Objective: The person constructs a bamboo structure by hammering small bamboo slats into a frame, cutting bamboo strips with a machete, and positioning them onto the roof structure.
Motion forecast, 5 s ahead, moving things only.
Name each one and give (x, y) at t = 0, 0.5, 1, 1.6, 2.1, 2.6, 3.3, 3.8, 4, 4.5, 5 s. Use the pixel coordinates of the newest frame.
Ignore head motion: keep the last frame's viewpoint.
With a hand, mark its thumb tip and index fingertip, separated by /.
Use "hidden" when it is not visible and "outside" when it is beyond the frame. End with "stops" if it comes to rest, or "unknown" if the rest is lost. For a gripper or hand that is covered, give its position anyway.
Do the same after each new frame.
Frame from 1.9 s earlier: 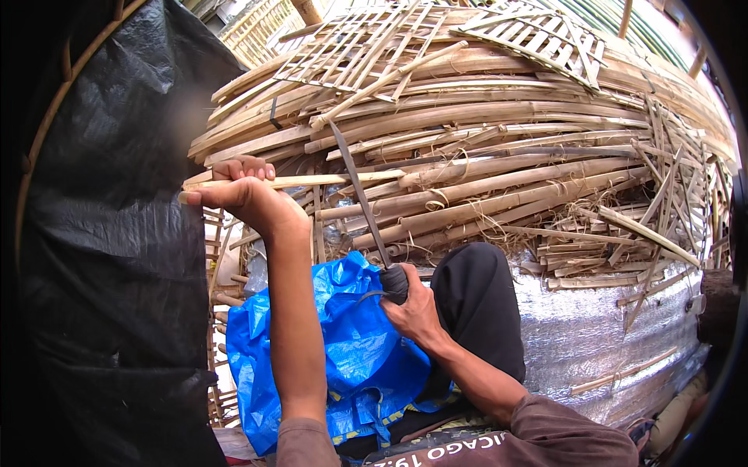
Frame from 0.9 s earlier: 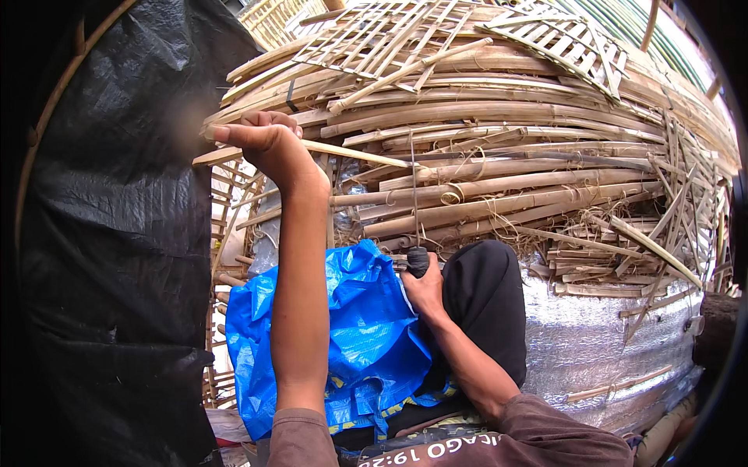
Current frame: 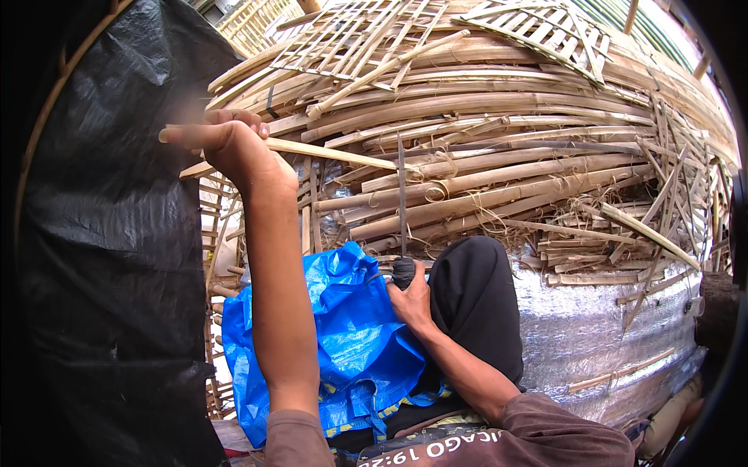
machete with black handle: (402, 210) (409, 215) (390, 199) (391, 216) (393, 216) (379, 199) (394, 206) (402, 209) (382, 199) (412, 214) (409, 214)
flat bamboo slat: (290, 146) (292, 145) (299, 132) (299, 125) (303, 127) (303, 154) (307, 152) stops
left hand: (158, 135)/(228, 122) (178, 114)/(231, 118) (201, 88)/(247, 101) (205, 75)/(239, 80) (213, 71)/(250, 100) (220, 104)/(244, 146) (221, 99)/(244, 144) (229, 100)/(252, 147) (238, 89)/(259, 138) stops
right hand: (390, 280)/(409, 260) (392, 276)/(409, 259) (389, 278)/(407, 259) (382, 287)/(400, 272) (380, 294)/(399, 275) (387, 279)/(399, 256) (385, 279)/(400, 259) (392, 279)/(407, 259) (388, 283)/(404, 259) (393, 281)/(411, 261) (391, 279)/(411, 263)

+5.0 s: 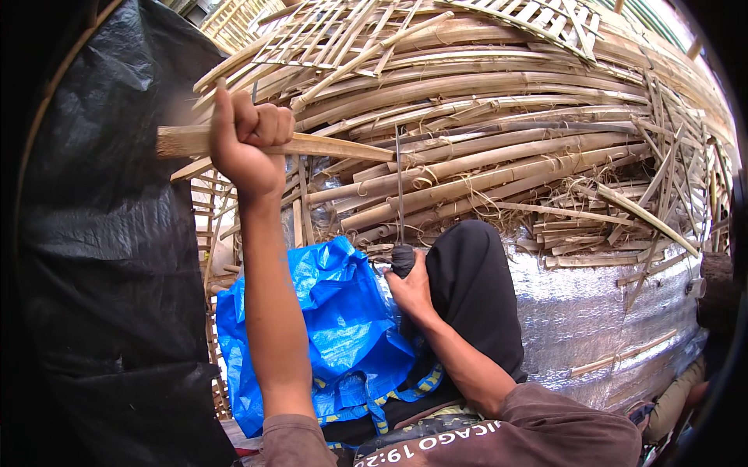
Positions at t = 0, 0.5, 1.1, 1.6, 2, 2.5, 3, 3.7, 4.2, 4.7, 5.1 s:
machete with black handle: (400, 201) (387, 196) (381, 181) (402, 193) (403, 205) (398, 196) (409, 190) (371, 190) (358, 193) (410, 203) (426, 181)
flat bamboo slat: (286, 142) (292, 138) (285, 145) (288, 139) (290, 140) (283, 145) (282, 150) (289, 158) (280, 163) (283, 159) (250, 191)
left hand: (213, 89)/(237, 137) (223, 81)/(241, 131) (208, 93)/(229, 140) (222, 78)/(241, 129) (219, 80)/(239, 130) (208, 91)/(228, 138) (205, 98)/(229, 144) (189, 135)/(240, 164) (179, 143)/(225, 172) (181, 134)/(228, 165) (115, 211)/(151, 227)
right hand: (385, 269)/(405, 251) (387, 276)/(406, 254) (385, 277)/(405, 251) (387, 273)/(408, 250) (388, 274)/(407, 255) (390, 279)/(411, 258) (393, 279)/(411, 258) (396, 275)/(405, 246) (385, 284)/(396, 261) (399, 275)/(412, 259) (411, 270)/(423, 251)

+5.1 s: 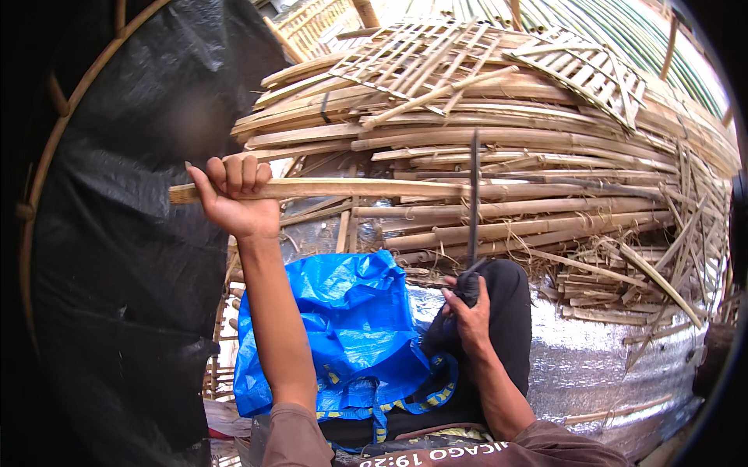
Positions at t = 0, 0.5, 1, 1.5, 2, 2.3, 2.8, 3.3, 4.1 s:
machete with black handle: (473, 216) (549, 211) (539, 173) (516, 168) (459, 227) (412, 214) (433, 219) (403, 218) (395, 214)
flat bamboo slat: (327, 187) (370, 254) (452, 260) (318, 197) (359, 171) (359, 179) (365, 181) (360, 187) (355, 181)
left hand: (191, 165)/(224, 192) (244, 221)/(269, 208) (449, 270)/(448, 222) (304, 147)/(331, 136) (297, 153)/(350, 165) (293, 168)/(347, 176) (299, 170)/(350, 177) (281, 172)/(328, 182) (291, 150)/(335, 169)
right hand: (444, 293)/(458, 278) (499, 292)/(509, 265) (475, 291)/(501, 248) (448, 327)/(469, 281) (447, 302)/(461, 290) (422, 303)/(437, 274) (429, 294)/(443, 273) (410, 303)/(421, 280) (402, 301)/(418, 277)

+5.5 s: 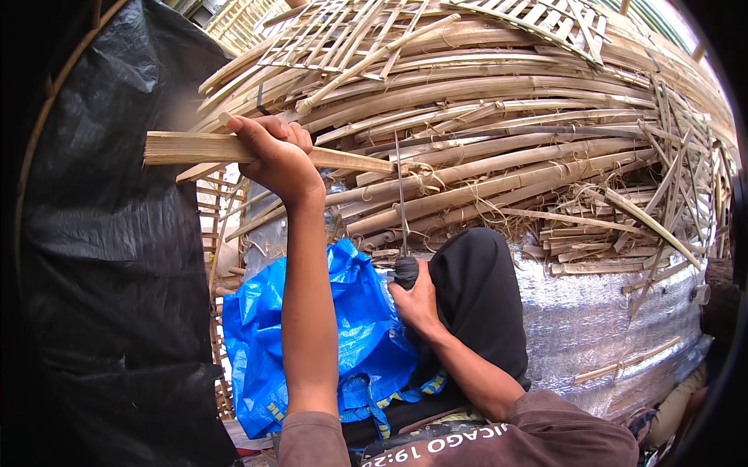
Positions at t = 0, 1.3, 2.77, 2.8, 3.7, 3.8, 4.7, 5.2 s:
machete with black handle: (402, 210) (400, 220) (589, 242) (589, 241) (575, 239) stops
flat bamboo slat: (286, 154) (283, 164) (280, 349) (281, 349) (254, 249) (255, 243) (265, 229) (261, 230)
left hand: (232, 114)/(279, 135) (213, 136)/(252, 148) (184, 337)/(196, 329) (188, 334)/(202, 327) (270, 311)/(268, 308) (277, 308)/(275, 306) (280, 308)/(278, 304) (281, 304)/(283, 302)
right hand: (390, 279)/(405, 262) (385, 291)/(401, 275) (575, 298)/(594, 282) (574, 297)/(596, 282) (311, 233)/(310, 226) (303, 222)/(303, 218) (311, 223)/(305, 203) (310, 225)/(301, 206)

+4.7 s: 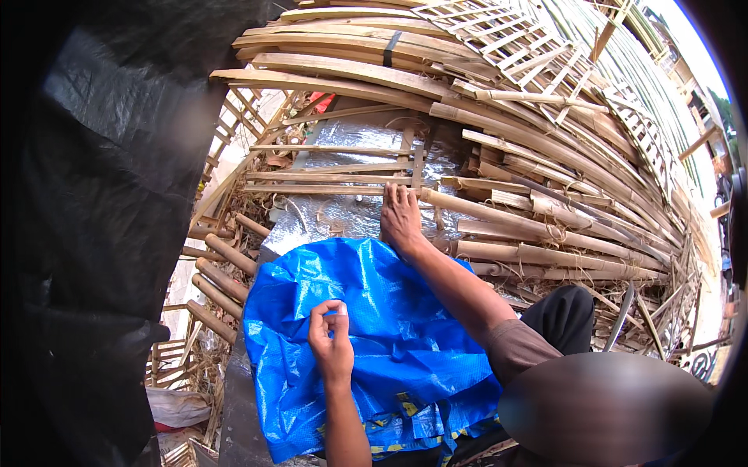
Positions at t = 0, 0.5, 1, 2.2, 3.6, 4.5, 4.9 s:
flat bamboo slat: (321, 189) (317, 188) (296, 185) (450, 331) (689, 259) (725, 199) hidden
blue plastic tote bag: (374, 348) (374, 348) (374, 348) (374, 348) (444, 408) (448, 338) (445, 235)
left hand: (342, 311)/(338, 305) (351, 308)/(349, 304) (356, 309)/(353, 306) (250, 334)/(283, 313) outside outside outside
right hand: (387, 211)/(391, 185) (388, 213)/(388, 186) (378, 218)/(379, 210) (537, 373)/(542, 354) (608, 373)/(610, 364) (671, 277)/(676, 266) (642, 289)/(645, 276)

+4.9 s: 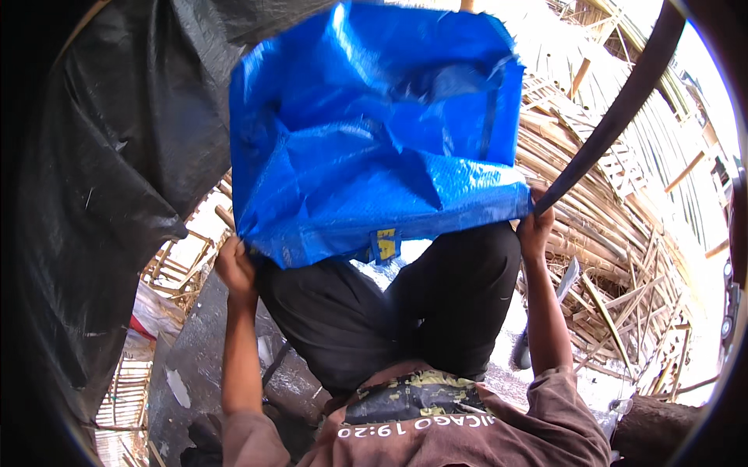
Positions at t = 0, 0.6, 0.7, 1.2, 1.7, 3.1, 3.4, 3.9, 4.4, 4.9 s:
flat bamboo slat: (625, 105) (573, 157) (578, 178) (545, 298) (587, 273) (497, 125) (517, 163) (522, 156) (518, 153) (508, 127)
blue plastic tote bag: (376, 140) (381, 199) (385, 210) (396, 287) (398, 273) stops
partly built bamboo slat frame: (374, 146) (374, 146) (374, 146) (374, 146) (374, 146) (374, 146) (375, 151) (366, 138) (372, 117) (347, 88)
left hand: (238, 239)/(238, 234) (281, 325)/(283, 324) (288, 339)/(291, 338) (316, 377)/(320, 376) (236, 268)/(222, 246) (384, 183)/(376, 174) (377, 207)/(372, 190) (371, 193)/(363, 181) (389, 171)/(379, 159) (364, 85)/(356, 78)
right hand: (528, 199)/(528, 189) (512, 281)/(509, 282) (508, 297)/(505, 299) (483, 352)/(480, 358) (518, 342)/(521, 338) (516, 239)/(524, 232) (529, 259)/(537, 254) (529, 260)/(535, 254) (526, 267)/(534, 260) (532, 237)/(540, 226)

